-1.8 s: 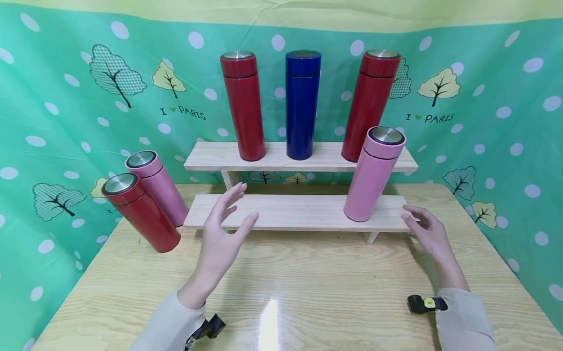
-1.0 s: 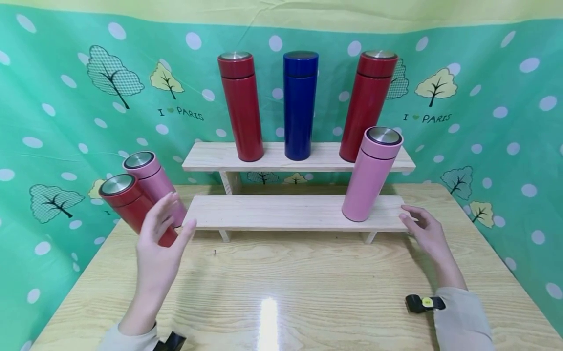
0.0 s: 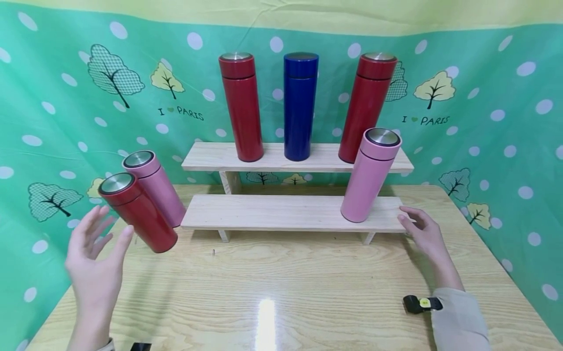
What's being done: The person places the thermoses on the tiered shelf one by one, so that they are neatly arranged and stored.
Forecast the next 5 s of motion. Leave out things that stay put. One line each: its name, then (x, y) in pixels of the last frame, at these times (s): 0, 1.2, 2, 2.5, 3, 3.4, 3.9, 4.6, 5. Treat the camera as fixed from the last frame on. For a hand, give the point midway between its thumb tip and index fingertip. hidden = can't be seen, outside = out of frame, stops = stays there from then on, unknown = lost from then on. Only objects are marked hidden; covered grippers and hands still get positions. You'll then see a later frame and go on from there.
red thermos: (140, 214) (140, 214) (141, 213) (142, 213) (141, 213) (139, 213) (124, 210) (112, 209) (141, 210)
left hand: (106, 218) (121, 217) (136, 213) (137, 215) (135, 214) (134, 214) (123, 214) (117, 215) (142, 215)

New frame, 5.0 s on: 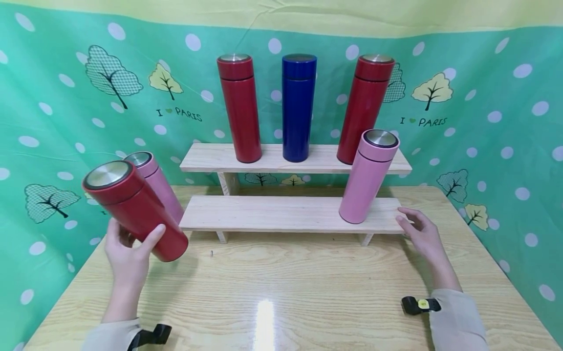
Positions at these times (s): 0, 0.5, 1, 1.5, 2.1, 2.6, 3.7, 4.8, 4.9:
red thermos: (138, 212) (172, 210) (191, 208) (211, 204) (231, 197) (251, 186) (283, 174) (306, 175) (307, 175)
left hand: (140, 216) (172, 216) (191, 215) (211, 213) (230, 204) (251, 192) (280, 177) (303, 177) (303, 177)

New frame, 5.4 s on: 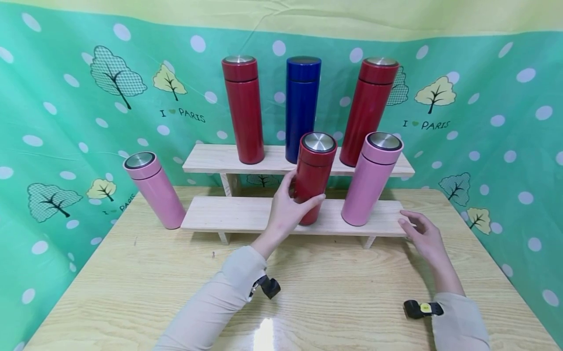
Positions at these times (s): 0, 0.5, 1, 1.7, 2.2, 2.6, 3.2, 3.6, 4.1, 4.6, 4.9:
left hand: (310, 181) (308, 180) (307, 179) (306, 180) (294, 190) (276, 200) (237, 199) (212, 200) (183, 203) (161, 208) (148, 209)

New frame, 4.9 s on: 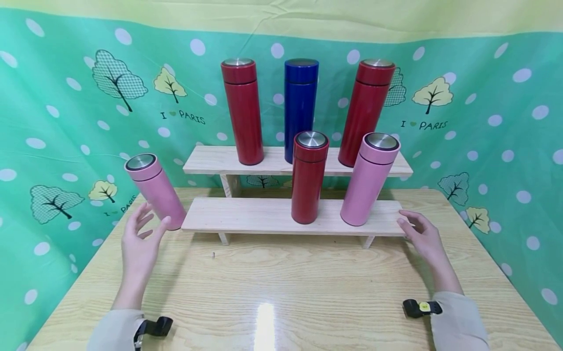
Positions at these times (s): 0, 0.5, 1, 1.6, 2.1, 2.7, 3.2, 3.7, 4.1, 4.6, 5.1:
pink thermos: (157, 192) (157, 192) (157, 192) (157, 192) (157, 192) (157, 192) (155, 196) (144, 197) (139, 188) (151, 182) (165, 178)
left hand: (149, 210) (144, 207) (143, 201) (150, 194) (152, 192) (154, 194) (151, 198) (141, 201) (142, 194) (154, 188) (166, 184)

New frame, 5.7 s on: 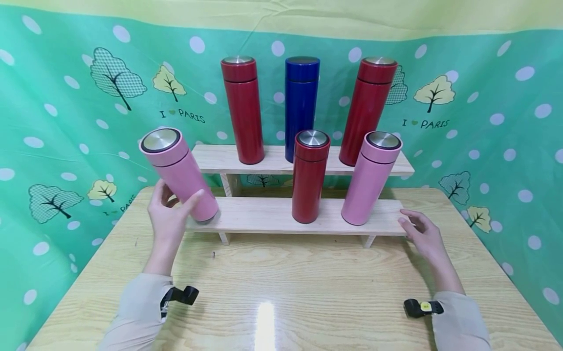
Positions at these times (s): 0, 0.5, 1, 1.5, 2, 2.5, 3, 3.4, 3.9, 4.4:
pink thermos: (181, 175) (198, 173) (211, 172) (225, 173) (235, 174) (244, 173) (248, 174) stops
left hand: (182, 180) (198, 179) (210, 176) (223, 177) (233, 178) (242, 178) stops

